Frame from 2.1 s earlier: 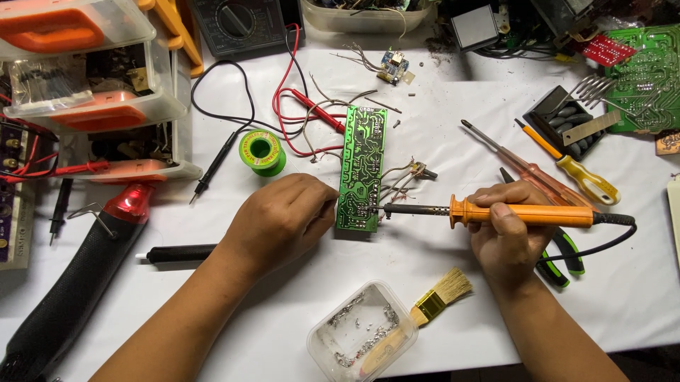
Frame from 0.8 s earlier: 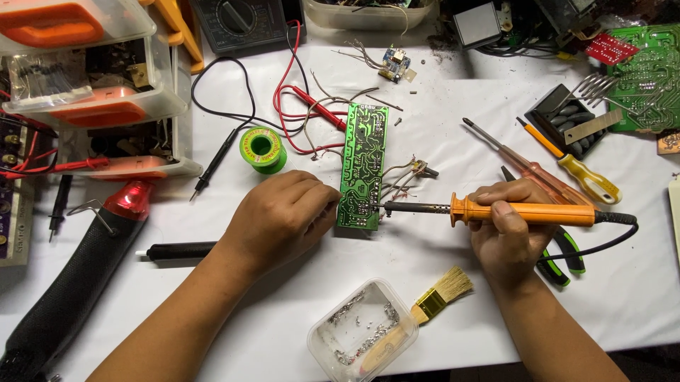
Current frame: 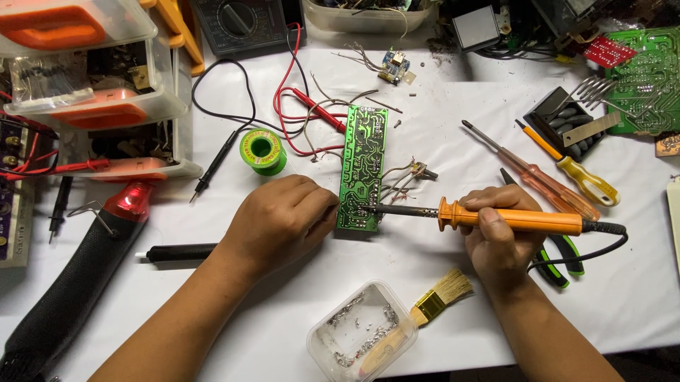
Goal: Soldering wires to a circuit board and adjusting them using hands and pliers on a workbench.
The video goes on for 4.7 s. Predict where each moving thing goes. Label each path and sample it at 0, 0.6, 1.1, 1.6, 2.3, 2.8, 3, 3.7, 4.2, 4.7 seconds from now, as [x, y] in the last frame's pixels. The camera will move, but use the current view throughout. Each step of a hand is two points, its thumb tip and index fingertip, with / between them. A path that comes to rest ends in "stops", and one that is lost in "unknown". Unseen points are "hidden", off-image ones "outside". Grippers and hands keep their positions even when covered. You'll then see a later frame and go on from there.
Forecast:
left hand: [335, 199]/[328, 207] [334, 199]/[327, 207] [335, 203]/[328, 207] [336, 205]/[331, 207] [336, 204]/[335, 203] [334, 197]/[336, 196] [334, 202]/[332, 204] [337, 205]/[333, 207] stops
right hand: [486, 211]/[481, 210] [484, 216]/[479, 213] [485, 217]/[478, 215] [483, 217]/[476, 215] [482, 218]/[477, 217] [494, 214]/[485, 213] [492, 214]/[485, 212] [487, 220]/[482, 217] [483, 222]/[481, 221] [484, 225]/[480, 224]

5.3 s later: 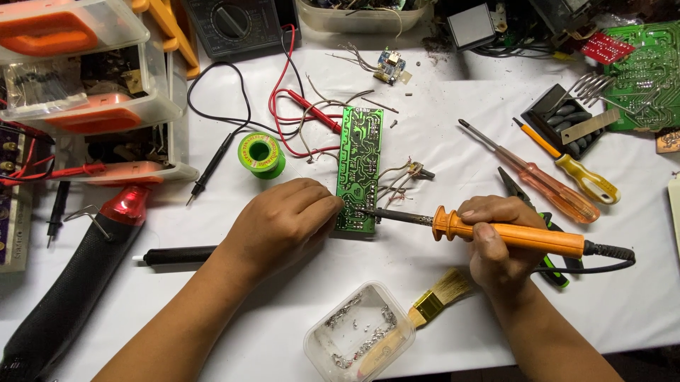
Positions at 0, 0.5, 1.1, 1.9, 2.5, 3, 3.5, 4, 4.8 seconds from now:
orange soldering iron: [474, 229] [476, 231] [474, 231] [474, 232] [483, 229] [503, 222] [489, 220] [482, 219] [481, 217]
left hand: [335, 209]/[332, 210] [335, 208]/[332, 209] [335, 206]/[334, 209] [338, 207]/[338, 206] [333, 200]/[333, 199] [319, 192]/[318, 199] [310, 189]/[309, 192] [318, 192]/[316, 198] [320, 196]/[322, 195]
right hand: [480, 225]/[475, 223] [482, 226]/[476, 224] [479, 225]/[476, 224] [480, 228]/[474, 225] [489, 227]/[479, 219] [512, 219]/[503, 213] [498, 217]/[490, 212] [491, 214]/[480, 208] [490, 210]/[485, 210]

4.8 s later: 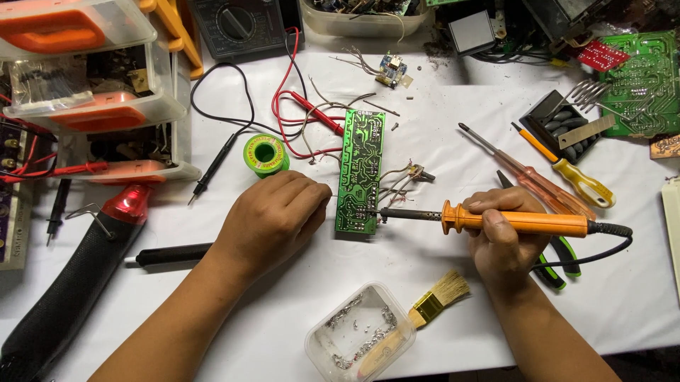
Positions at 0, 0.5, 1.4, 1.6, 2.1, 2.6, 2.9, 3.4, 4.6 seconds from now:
orange soldering iron: [481, 220] [482, 221] [488, 220] [497, 219] outside outside outside outside outside
left hand: [322, 197]/[324, 196] [323, 198]/[325, 196] [322, 195]/[322, 196] [319, 189]/[315, 196] [312, 190]/[310, 189] [307, 190]/[307, 191] [308, 189]/[308, 190] [308, 189]/[306, 190] [285, 186]/[279, 191]
right hand: [490, 213]/[484, 212] [491, 213]/[487, 213] [498, 211]/[492, 213] [507, 216]/[496, 210] outside outside outside outside [466, 185]/[462, 162]

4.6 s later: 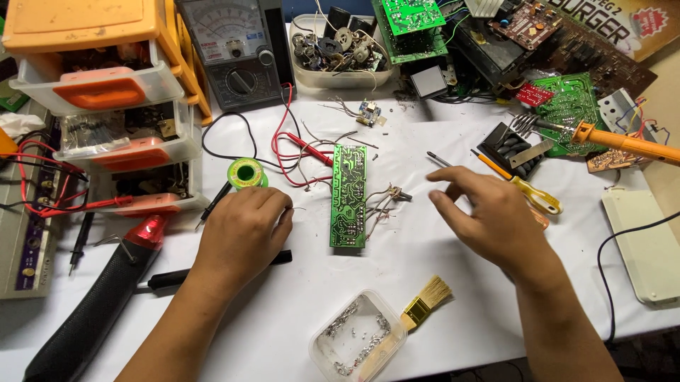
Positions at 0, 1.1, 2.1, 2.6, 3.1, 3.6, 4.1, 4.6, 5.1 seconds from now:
narrow green circuit board with wires: [348, 196] [356, 183] [378, 147] [396, 163] [368, 210] [367, 231] [360, 238] stops
left hand: [286, 208]/[281, 212] [343, 223]/[339, 219] [376, 121]/[376, 117] [372, 126]/[368, 129] [317, 186]/[317, 190] [319, 210]/[323, 199] [345, 216]/[349, 208] [347, 216]/[348, 211] [349, 224]/[350, 218]
right hand: [435, 197]/[429, 179] [416, 195]/[402, 198] [409, 183]/[411, 184] [441, 185]/[443, 174] [396, 188]/[394, 180] [376, 195]/[372, 192] [363, 210]/[357, 207] [361, 212]/[360, 211] [361, 212]/[358, 213]

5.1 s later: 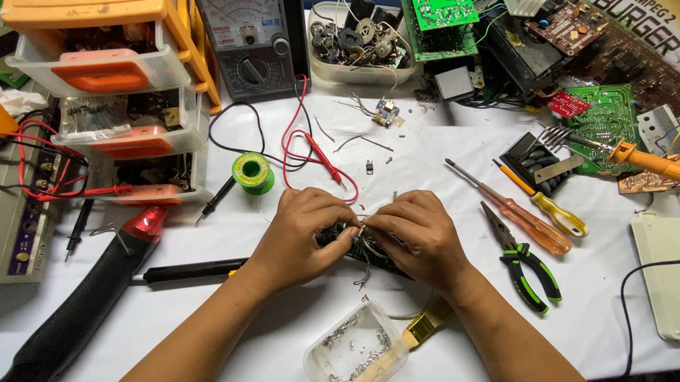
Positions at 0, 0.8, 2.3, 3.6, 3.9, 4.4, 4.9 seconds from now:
right hand: [369, 221]/[365, 222] [359, 233]/[366, 220] [368, 223]/[364, 220] [367, 223]/[364, 221] [363, 232]/[357, 225] [360, 236]/[362, 237] [363, 231]/[364, 233]

